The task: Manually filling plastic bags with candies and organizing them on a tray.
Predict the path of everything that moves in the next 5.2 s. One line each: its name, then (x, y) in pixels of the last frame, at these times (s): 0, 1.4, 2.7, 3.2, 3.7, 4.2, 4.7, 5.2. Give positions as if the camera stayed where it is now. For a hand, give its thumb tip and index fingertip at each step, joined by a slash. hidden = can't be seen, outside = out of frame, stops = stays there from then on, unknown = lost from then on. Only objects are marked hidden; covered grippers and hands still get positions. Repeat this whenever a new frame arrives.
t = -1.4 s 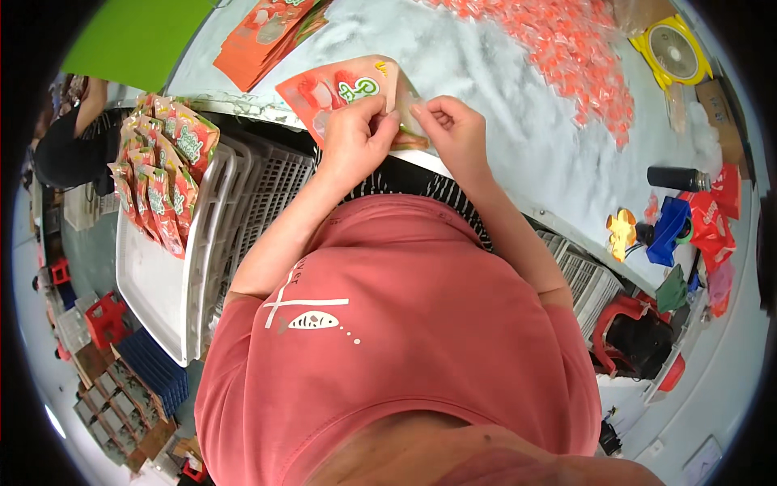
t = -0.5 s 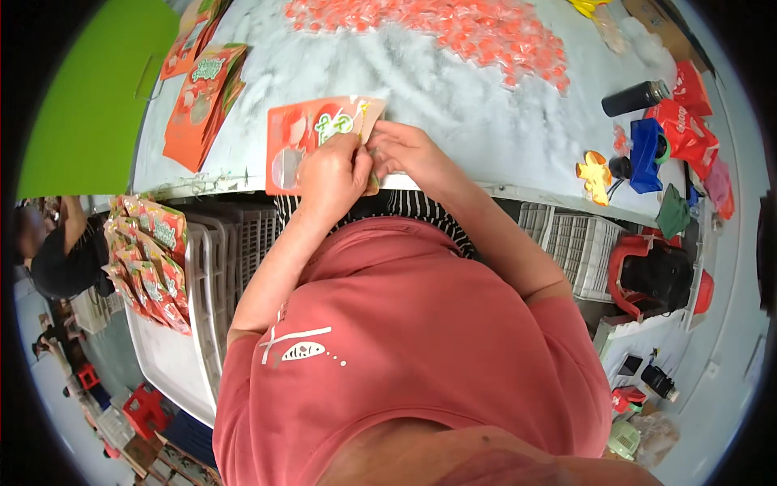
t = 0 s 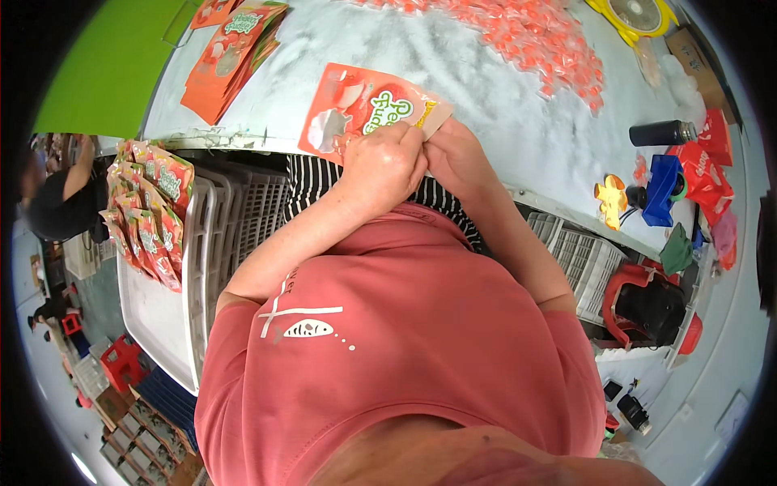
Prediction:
orange Peeled Fudge pouch: (370, 119) (382, 146) (339, 214) (317, 221) stops
left hand: (418, 146)/(413, 147) (436, 187)/(446, 150) (347, 199)/(350, 189) (315, 200)/(320, 194) (309, 206)/(316, 199) (308, 209)/(313, 201) stops
right hand: (420, 121)/(400, 105) (400, 173)/(387, 145) (463, 112)/(469, 77) (441, 115)/(438, 91) (346, 105)/(337, 77) (394, 70)/(385, 58) (365, 112)/(361, 72) (364, 105)/(358, 75)

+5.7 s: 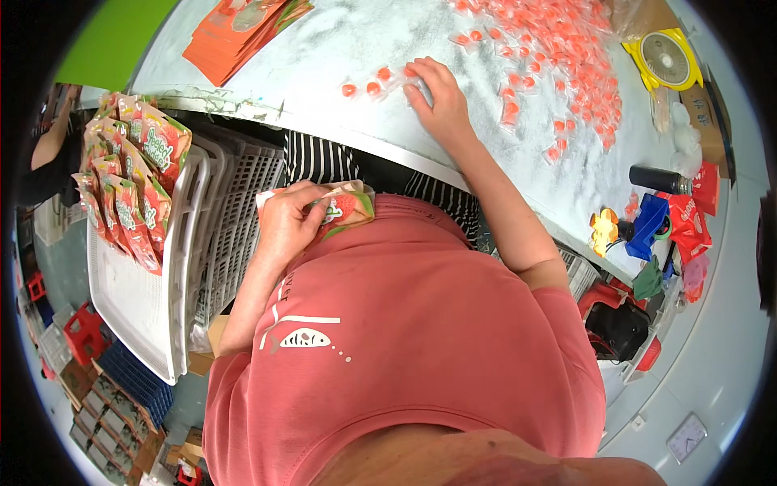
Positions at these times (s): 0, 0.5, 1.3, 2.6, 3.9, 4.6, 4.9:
handful of wrapped red candies: (381, 83) (383, 84) (349, 62) (333, 59) stops
right hand: (409, 87)/(411, 68) (420, 82)/(429, 59) (365, 59)/(359, 45) (463, 34)/(475, 20) (511, 122)/(517, 108) (408, 95)/(426, 65) (342, 72)/(352, 41)

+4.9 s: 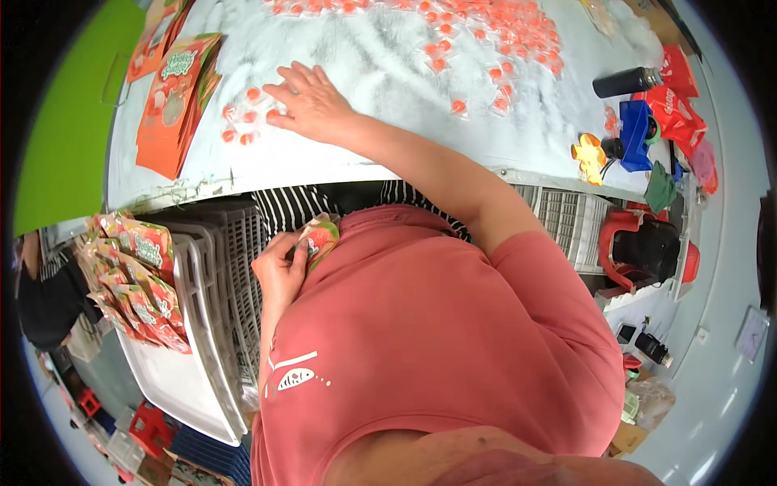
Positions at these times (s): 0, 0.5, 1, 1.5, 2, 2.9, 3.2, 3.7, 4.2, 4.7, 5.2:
orange Peeled Fudge pouch: (308, 245) (311, 238) (311, 239) (310, 239) (314, 234) (307, 246) (302, 244) (266, 231) (284, 162) (292, 149) (304, 146)
handful of wrapped red candies: hidden hidden hidden hidden hidden (364, 105) (354, 91) (365, 81) (326, 96) (331, 86) (331, 69)
left hand: (303, 242)/(303, 236) (305, 233)/(305, 230) (307, 236)/(307, 232) (306, 237)/(305, 235) (305, 234)/(304, 232) (309, 237)/(308, 232) (300, 237)/(301, 232) (252, 223)/(246, 206) (274, 148)/(268, 129) (284, 136)/(278, 119) (292, 136)/(288, 116)
right hand: (270, 120)/(268, 88) (418, 69)/(411, 52) (436, 110)/(427, 89) (359, 113)/(356, 86) (485, 77)/(491, 60) (350, 133)/(347, 84) (347, 115)/(342, 96) (346, 86)/(352, 85) (304, 92)/(306, 106) (311, 93)/(318, 87) (314, 58)/(318, 64)

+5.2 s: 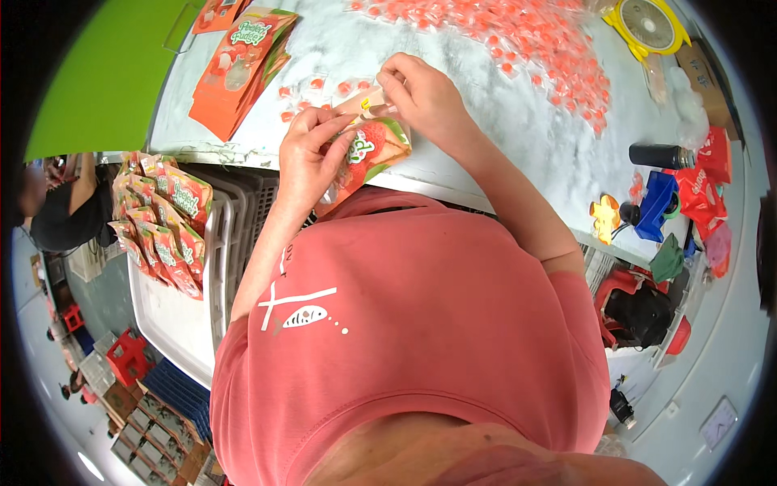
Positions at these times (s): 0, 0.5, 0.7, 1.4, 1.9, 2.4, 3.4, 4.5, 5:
orange Peeled Fudge pouch: (358, 148) (370, 144) (375, 144) (372, 140) (376, 142) (379, 146) (223, 162) (333, 118) (328, 110)
handful of wrapped red candies: (398, 87) (425, 73) (413, 73) (428, 84) (425, 89) hidden hidden hidden hidden
handful of wrapped red candies: (313, 95) (313, 95) (313, 95) (313, 95) (313, 95) (313, 95) (309, 102) (349, 49) (344, 79)
left hand: (350, 137)/(351, 118) (358, 130)/(357, 114) (364, 128)/(363, 111) (364, 126)/(364, 110) (367, 128)/(367, 110) (371, 132)/(373, 112) (217, 180)/(209, 177) (316, 113)/(312, 96) (302, 116)/(299, 102)
right hand: (386, 74)/(388, 79) (426, 34)/(410, 43) (421, 37)/(402, 44) (410, 74)/(404, 63) (412, 79)/(399, 65) (393, 66)/(368, 46) (292, 132)/(272, 101) (335, 19)/(328, 21) (376, 46)/(359, 32)

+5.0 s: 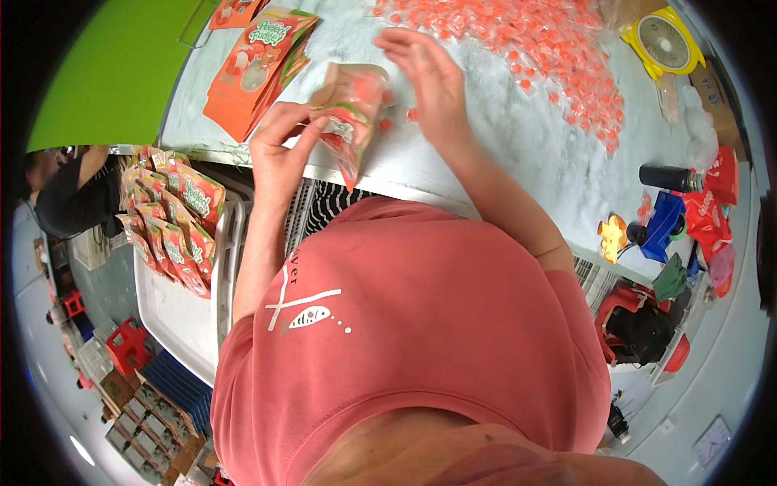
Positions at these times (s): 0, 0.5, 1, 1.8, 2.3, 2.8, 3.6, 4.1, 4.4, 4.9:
orange Peeled Fudge pouch: (347, 119) (315, 125) (361, 126) (381, 140) (278, 166) (323, 139) (376, 154) (370, 153) (373, 160) (387, 141)
left hand: (321, 124)/(318, 110) (295, 136)/(289, 125) (346, 118)/(343, 99) (365, 120)/(365, 105) (262, 190)/(251, 178) (302, 143)/(295, 123) (362, 129)/(372, 122) (345, 136)/(360, 129) (352, 141)/(369, 131) (335, 137)/(350, 123)
right hand: (400, 59)/(383, 42) (378, 103)/(382, 94) (379, 17)/(368, 38) (386, 74)/(368, 42) (291, 142)/(279, 133) (326, 104)/(320, 84) (388, 191)/(378, 178) (395, 180)/(385, 159) (398, 190)/(388, 180) (439, 164)/(433, 150)

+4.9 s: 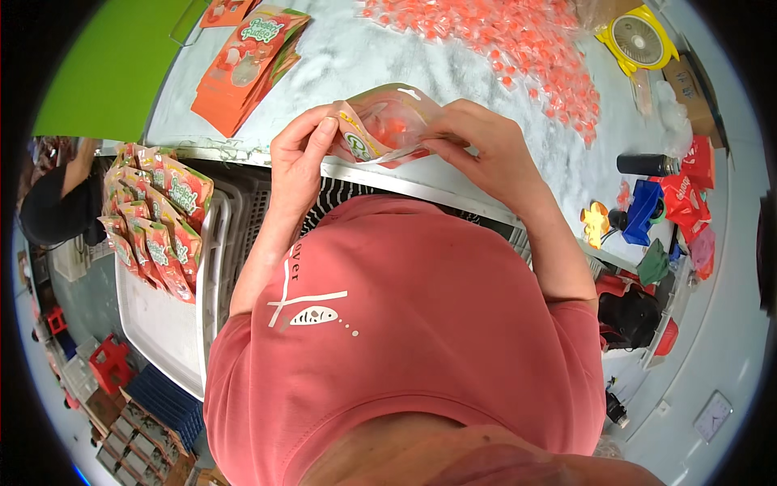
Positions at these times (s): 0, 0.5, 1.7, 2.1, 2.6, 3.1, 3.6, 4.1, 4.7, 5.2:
orange Peeled Fudge pouch: (384, 126) (391, 140) (396, 144) (393, 141) (399, 133) (398, 146) (406, 158) (420, 144) (386, 121) (348, 133)
left hand: (332, 123)/(347, 111) (360, 129)/(373, 116) (382, 127)/(399, 118) (375, 124)/(388, 116) (353, 115)/(368, 106) (369, 119)/(373, 111) (390, 129)/(395, 125) (382, 131)/(387, 117) (332, 135)/(340, 129) (305, 163)/(313, 154)
right hand: (433, 149)/(429, 134) (428, 169)/(427, 151) (421, 161)/(409, 158) (412, 171)/(397, 159) (451, 142)/(449, 127) (451, 129)/(441, 100) (416, 135)/(426, 125) (426, 126)/(437, 124) (448, 113)/(440, 110) (403, 108)/(393, 92)

